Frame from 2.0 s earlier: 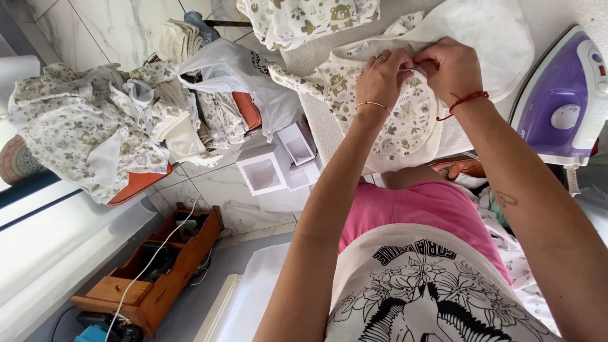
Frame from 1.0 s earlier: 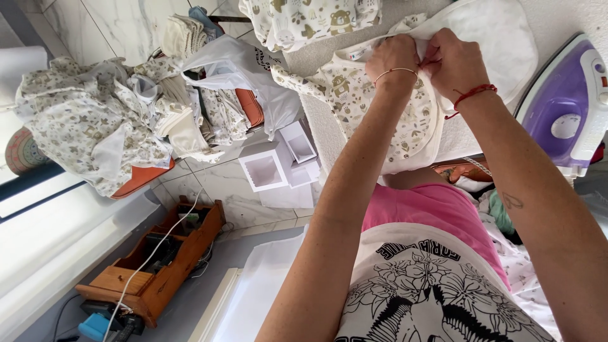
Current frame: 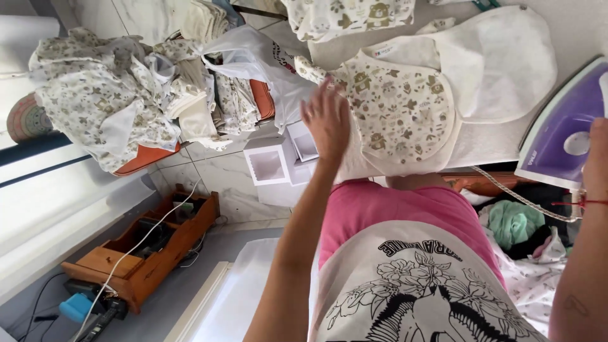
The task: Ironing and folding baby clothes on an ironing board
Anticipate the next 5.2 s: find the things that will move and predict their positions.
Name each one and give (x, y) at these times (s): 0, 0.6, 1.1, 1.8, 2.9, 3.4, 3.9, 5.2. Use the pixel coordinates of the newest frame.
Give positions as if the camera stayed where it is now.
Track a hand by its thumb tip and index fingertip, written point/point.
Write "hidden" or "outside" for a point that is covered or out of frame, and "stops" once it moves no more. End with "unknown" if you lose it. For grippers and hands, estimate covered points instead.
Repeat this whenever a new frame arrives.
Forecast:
cream animal-print baby wrap bodysuit: (418, 100) (407, 83) (406, 81) (420, 82) (410, 103) (405, 101) (404, 97) (412, 101)
purple and white steam iron: (572, 133) (387, 113) (377, 120) (396, 131) (571, 137) stops
left hand: (344, 98)/(342, 86) (324, 77)/(321, 75) (317, 72)/(314, 73) (310, 87)/(300, 77) (405, 171)/(399, 167) (405, 168)/(394, 167) (401, 168)/(393, 167) (385, 162)/(382, 162)
right hand: (600, 121)/(593, 130) (382, 117)/(389, 89) (366, 130)/(367, 108) (392, 132)/(403, 102) (420, 164)/(425, 159) (421, 158)/(425, 155) (422, 157)/(431, 148) (536, 53)/(568, 38)

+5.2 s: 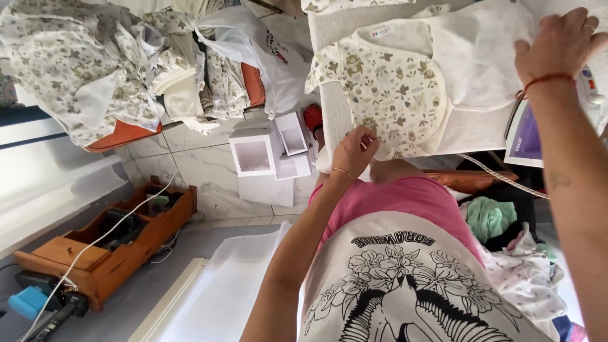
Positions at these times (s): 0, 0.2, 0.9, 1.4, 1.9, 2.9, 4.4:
cream animal-print baby wrap bodysuit: (404, 85) (402, 84) (389, 88) (396, 81) (398, 78) (380, 79) (380, 79)
purple and white steam iron: (537, 128) (537, 128) (537, 128) (537, 128) (537, 128) (434, 114) (410, 114)
left hand: (376, 143)/(373, 143) (378, 126)/(377, 128) (364, 130)/(359, 133) (387, 116)/(386, 100) (431, 106)/(426, 57) (341, 126)/(335, 98) (338, 126)/(334, 99)
right hand: (514, 50)/(541, 38) (518, 44)/(532, 40) (443, 117)/(438, 112) (460, 47)/(475, 34) (485, 36)/(487, 22) (432, 127)/(459, 88) (415, 125)/(415, 93)

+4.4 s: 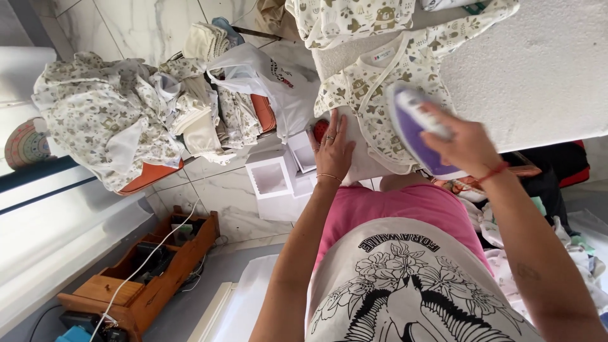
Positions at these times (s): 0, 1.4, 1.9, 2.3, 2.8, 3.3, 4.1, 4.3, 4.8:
cream animal-print baby wrap bodysuit: (385, 100) (401, 90) (401, 83) (402, 78) (379, 122) (359, 116) (364, 117) stops
purple and white steam iron: (423, 128) (522, 95) (522, 95) (522, 95) (522, 95) (522, 95) (526, 94) (447, 120) (461, 107)
left hand: (351, 143)/(345, 118) (355, 113)/(345, 107) (354, 112)/(346, 105) (343, 84)/(326, 69) (339, 139)/(338, 132) (340, 99)/(338, 82) (431, 117)/(450, 116) (373, 81)/(365, 75) (327, 83)/(322, 72)
right hand: (429, 138)/(425, 107) (358, 109)/(362, 107) (358, 107)/(361, 104) (367, 92)/(365, 84) (471, 95)/(467, 77) (457, 109)/(470, 96) (522, 90)/(547, 71) (441, 127)/(450, 96) (451, 101)/(468, 77)

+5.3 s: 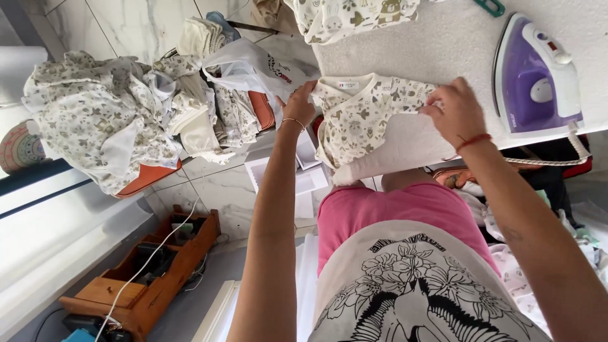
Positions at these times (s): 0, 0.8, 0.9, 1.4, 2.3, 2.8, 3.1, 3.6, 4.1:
cream animal-print baby wrap bodysuit: (356, 116) (348, 120) (346, 125) (313, 179) (395, 117) (402, 109) (399, 103) (399, 111) (391, 78)
left hand: (308, 106)/(316, 86) (317, 101)/(309, 99) (318, 104)/(309, 102) (315, 232)/(303, 230) (371, 157)/(364, 146) (380, 155)/(385, 139) (367, 133)/(365, 124) (361, 116)/(361, 101) (332, 79)/(318, 58)
right hand: (428, 104)/(435, 100) (443, 106)/(443, 101) (410, 107)/(418, 78) (421, 39)/(401, 56) (432, 168)/(420, 163) (446, 153)/(440, 147) (452, 125)/(447, 122) (497, 133)/(482, 133) (454, 71)/(470, 53)

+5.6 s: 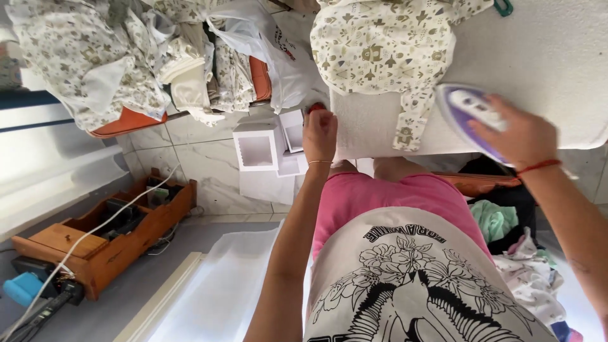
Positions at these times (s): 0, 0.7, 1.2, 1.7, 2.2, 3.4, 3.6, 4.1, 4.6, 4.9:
cream animal-print baby wrap bodysuit: (385, 48) (388, 51) (387, 98) (391, 90) (386, 92) (397, 92) (392, 93) (391, 99) (383, 102) (378, 102)
purple and white steam iron: (480, 122) (543, 103) stops
left hand: (333, 120)/(333, 119) (360, 87)/(361, 87) (343, 133)/(356, 129) (351, 117)/(352, 108) (375, 118)/(380, 119) (365, 70)/(357, 47) (352, 66)/(353, 62) (382, 113)/(391, 81) (372, 84)/(362, 65) (329, 92)/(323, 93)
right hand: (470, 123)/(482, 98) (420, 118)/(433, 121) (428, 165)/(428, 161) (444, 108)/(446, 106) (405, 118)/(411, 111) (437, 55)/(451, 56) (436, 63)/(455, 64) (413, 109)/(410, 104) (389, 91)/(396, 75) (361, 112)/(353, 88)

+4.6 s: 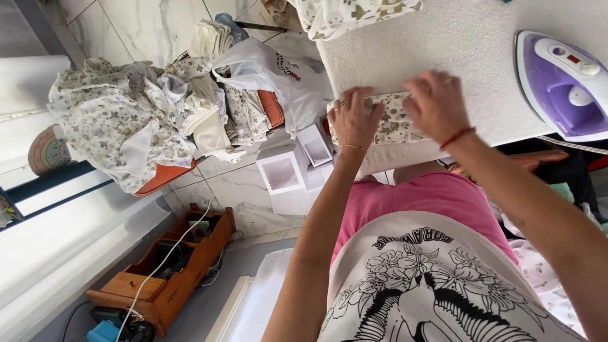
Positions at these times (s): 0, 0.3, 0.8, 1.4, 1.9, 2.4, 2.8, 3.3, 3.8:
cream animal-print baby wrap bodysuit: (394, 119) (390, 119) (426, 107) (432, 112) (429, 111) (427, 115) (443, 103) outside hidden
left hand: (379, 104)/(366, 89) (338, 117)/(333, 118) (439, 135)/(444, 111) (435, 133)/(420, 94) (412, 126)/(388, 115) (409, 128)/(389, 116) (438, 145)/(445, 135) (359, 162)/(359, 137) (218, 169)/(204, 161)
right hand: (398, 106)/(402, 90) (374, 135)/(361, 115) (466, 103)/(447, 99) (427, 113)/(429, 86) (435, 146)/(437, 136) (452, 140)/(452, 149) (479, 94)/(453, 83) outside (345, 91)/(338, 90)

